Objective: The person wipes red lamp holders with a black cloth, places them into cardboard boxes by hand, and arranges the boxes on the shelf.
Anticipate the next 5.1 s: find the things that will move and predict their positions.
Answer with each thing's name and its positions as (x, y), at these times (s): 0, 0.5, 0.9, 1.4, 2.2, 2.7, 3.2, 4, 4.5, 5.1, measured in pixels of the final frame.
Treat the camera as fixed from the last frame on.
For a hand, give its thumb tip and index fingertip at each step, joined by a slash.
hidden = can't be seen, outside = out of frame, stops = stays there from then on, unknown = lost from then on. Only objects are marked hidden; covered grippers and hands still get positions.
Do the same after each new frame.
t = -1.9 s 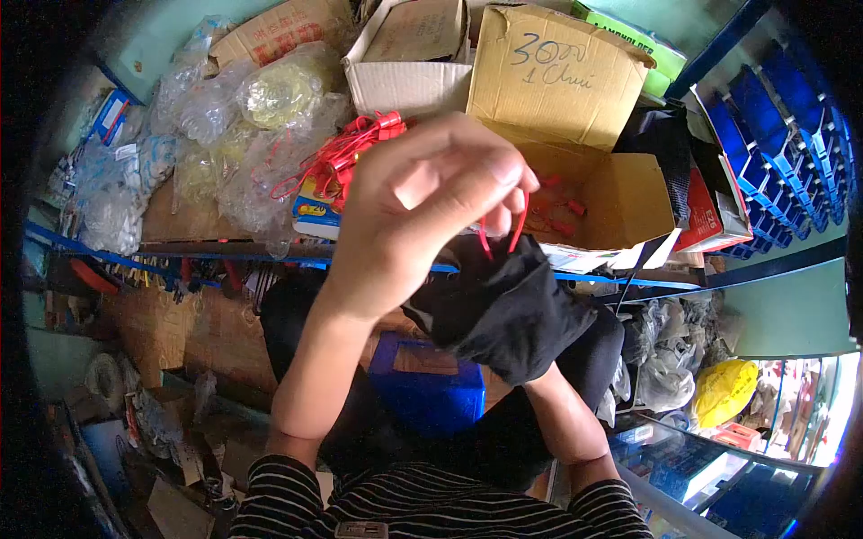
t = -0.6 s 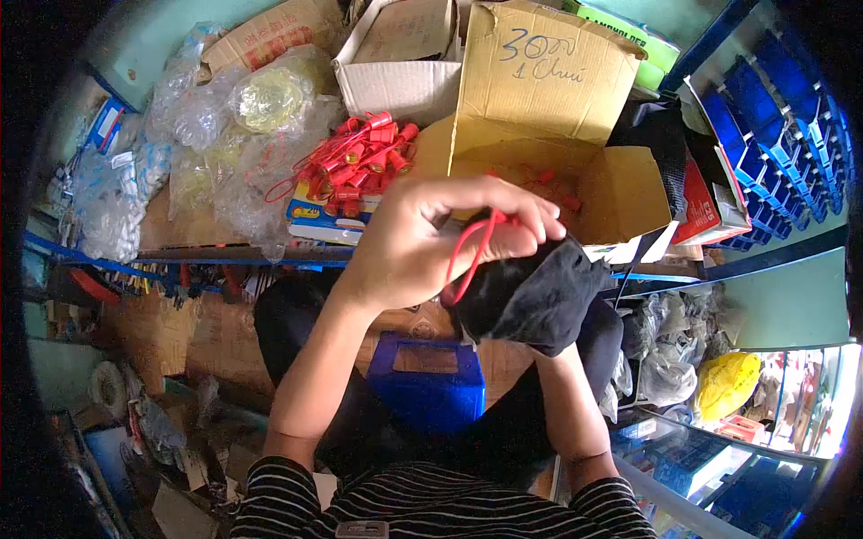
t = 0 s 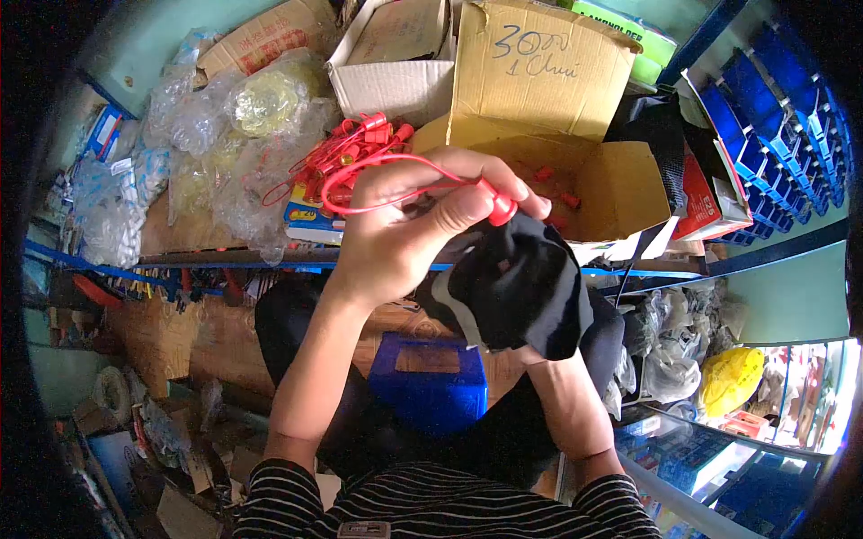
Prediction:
black cloth: (515, 286) (546, 273) (571, 246) (596, 245) (629, 257) (577, 259) (612, 240) (595, 259) (561, 264) (530, 254)
red lamp holder with wire loop: (498, 206) (512, 237) (478, 244) (340, 132) hidden hidden hidden hidden hidden hidden
red lamp holder with wire loop: hidden (493, 175) (493, 175) (493, 175) (522, 140) (517, 232) (468, 199) (474, 208) (501, 242) (498, 229)
left hand: (495, 194)/(521, 193) (517, 270)/(502, 251) (494, 267)/(477, 245) (353, 127)/(340, 116) (524, 144)/(517, 137) (517, 232)/(526, 216) (481, 217)/(469, 189) (487, 216)/(480, 193) (501, 242)/(501, 244) (498, 226)/(477, 219)
right hand: (454, 269)/(463, 235) (485, 256)/(506, 216) (536, 229)/(544, 194) (554, 224)/(565, 192) (604, 228)/(624, 203) (528, 249)/(535, 220) (565, 231)/(588, 202) (546, 250)/(568, 220) (506, 264)/(512, 229) (487, 260)/(498, 212)

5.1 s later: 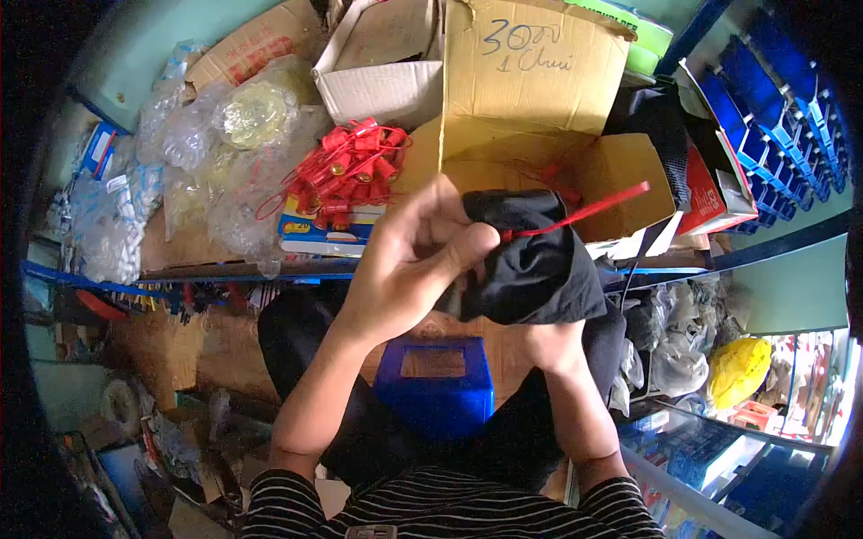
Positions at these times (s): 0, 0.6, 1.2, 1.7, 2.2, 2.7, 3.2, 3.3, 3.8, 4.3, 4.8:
black cloth: (529, 263) (504, 275) (499, 285) (504, 293) (494, 272) (561, 260) (588, 260) (595, 253) (656, 278) (643, 274) (579, 283)
red lamp holder with wire loop: (494, 239) (465, 255) (446, 258) (473, 256) (358, 121) hidden hidden hidden hidden hidden hidden
red lamp holder with wire loop: hidden hidden hidden hidden hidden hidden hidden hidden hidden (551, 141) (520, 248)
left hand: (492, 238)/(471, 230) (473, 246)/(476, 235) (436, 191)/(445, 190) (468, 227)/(486, 218) (373, 113)/(359, 117) (536, 279)/(518, 254) (580, 342)/(577, 334) (590, 329)/(578, 314) (542, 179)/(536, 172) (566, 146)/(550, 149) (533, 263)/(523, 250)
right hand: (483, 270)/(494, 219) (476, 301)/(454, 270) (439, 294)/(448, 257) (449, 296)/(464, 244) (471, 313)/(452, 270) (510, 274)/(521, 230) (548, 256)/(558, 207) (545, 253)/(560, 225) (632, 226)/(648, 214) (628, 210)/(631, 207) (529, 236)/(552, 219)

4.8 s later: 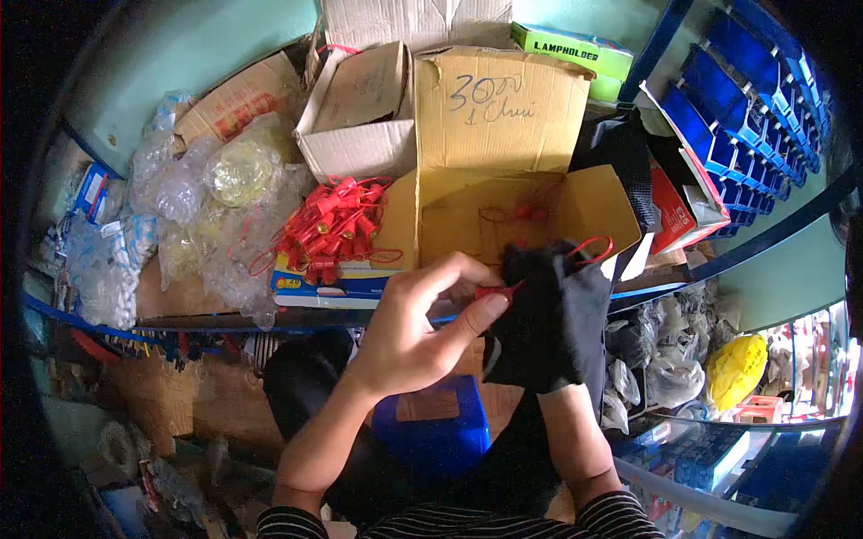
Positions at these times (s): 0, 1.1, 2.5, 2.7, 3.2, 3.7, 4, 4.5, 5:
black cloth: (550, 318) (530, 310) (537, 312) (543, 315) (550, 304) (539, 313) (535, 324) (511, 323) (492, 328)
red lamp holder with wire loop: (491, 294) (445, 262) (469, 288) (484, 311) (440, 276) (471, 292) (461, 309) (498, 288) (433, 276)
left hand: (501, 308)/(492, 297) (428, 263)/(439, 252) (465, 286)/(470, 282) (481, 313)/(482, 300) (419, 253)/(450, 282) (466, 293)/(472, 314) (451, 319)/(463, 327) (473, 289)/(428, 284) (435, 269)/(450, 259)
right hand: (500, 281)/(521, 263) (473, 282)/(475, 265) (468, 293)/(492, 282) (479, 285)/(513, 250) (505, 279)/(522, 247) (479, 316)/(476, 278) (487, 299)/(502, 256) (466, 294)/(470, 252) (442, 333)/(451, 310)

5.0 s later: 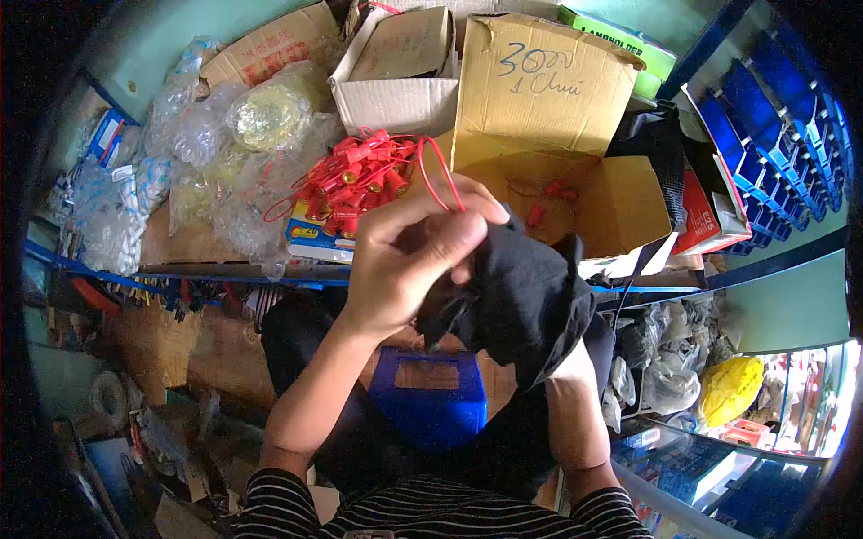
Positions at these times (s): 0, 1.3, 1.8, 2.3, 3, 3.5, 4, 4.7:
black cloth: (519, 299) (573, 273) (637, 279) (622, 264) (530, 298) (539, 304) (532, 309) (548, 297)
red lamp holder with wire loop: (468, 236) (367, 130) hidden hidden hidden hidden hidden hidden
red lamp holder with short wire: hidden hidden (545, 216) (577, 175) (368, 127) (508, 222) (482, 279) (481, 233)
left hand: (478, 225)/(493, 218) (393, 124)/(383, 127) (539, 196)/(534, 191) (570, 204)/(572, 165) (353, 135)/(371, 108) (511, 244)/(523, 202) (514, 249)/(455, 269) (485, 259)/(483, 212)
right hand: (466, 299)/(479, 275) (538, 260)/(567, 212) (632, 254)/(661, 239) (597, 242)/(614, 219) (464, 317)/(470, 259) (492, 305)/(480, 268) (474, 307)/(495, 271) (512, 286)/(521, 256)

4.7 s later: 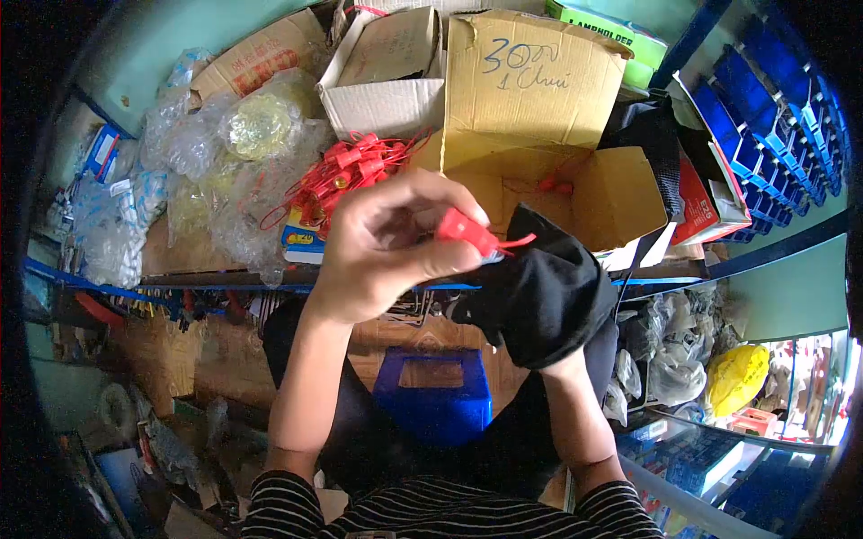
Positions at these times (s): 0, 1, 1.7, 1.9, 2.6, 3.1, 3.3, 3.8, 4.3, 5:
black cloth: (542, 294) (517, 264) (592, 253) (598, 240) (619, 240) (694, 270) (686, 266) (562, 257) (434, 295) (440, 296)
red lamp holder with short wire: (465, 233) (455, 352) hidden hidden hidden hidden hidden hidden hidden hidden
red lamp holder with brass socket: (547, 183) (547, 183) (547, 183) hidden hidden hidden (531, 200) (524, 212) (367, 246) (422, 240)
left hand: (471, 259)/(468, 212) (474, 245)/(492, 212) (368, 285)/(381, 278) (370, 289)/(383, 283) (557, 207)/(558, 183) (520, 203)/(530, 187) (488, 201)/(500, 187) (517, 280)/(509, 273) (361, 260)/(390, 258) (442, 269)/(442, 256)
right hand: (505, 285)/(512, 253) (472, 269)/(480, 241) (559, 261)/(592, 220) (574, 235)/(583, 212) (616, 226)/(634, 196) (660, 274)/(679, 240) (671, 256)/(685, 227) (522, 261)/(531, 260) (407, 329)/(380, 291) (410, 317)/(400, 261)

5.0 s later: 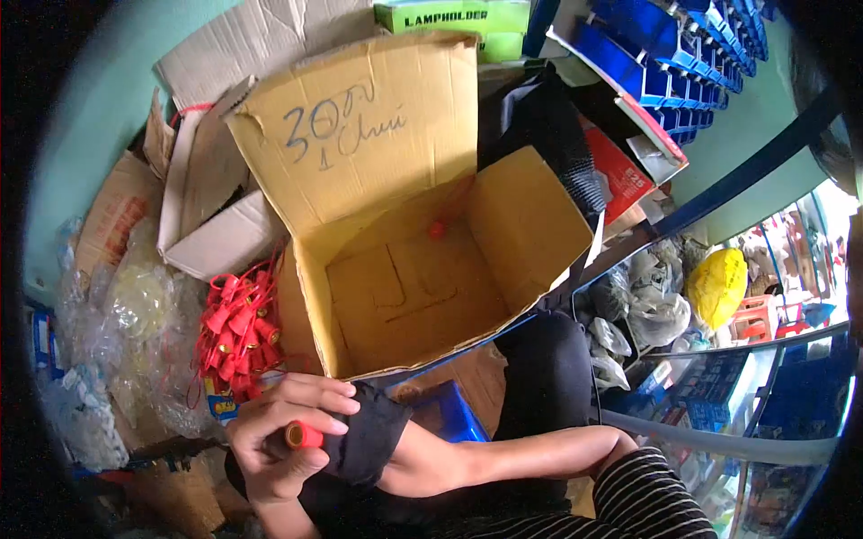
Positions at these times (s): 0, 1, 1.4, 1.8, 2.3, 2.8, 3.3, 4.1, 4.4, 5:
black cloth: (364, 434) (373, 434) (367, 438) (388, 415) (432, 398) (436, 423) (378, 461) (380, 424) (378, 422) (380, 438)
red lamp holder with brass socket: (303, 435) (344, 372) (337, 374) (368, 337) (352, 368) (335, 401) (319, 434) (372, 430) (347, 436) (285, 388)
left hand: (335, 464)/(337, 424) (321, 445)/(342, 416) (319, 441)/(335, 413) outside outside outside/(347, 523) (328, 481)/(320, 449) (360, 462)/(319, 427) (366, 451)/(321, 405) (338, 453)/(337, 442)
right hand: (348, 462)/(308, 423) (371, 431)/(345, 398) (367, 423)/(339, 406) (394, 411)/(384, 414) (429, 394)/(418, 375) (413, 414)/(399, 389) (369, 494)/(340, 475) (379, 460)/(338, 443) (370, 445)/(341, 435) (375, 453)/(370, 449)

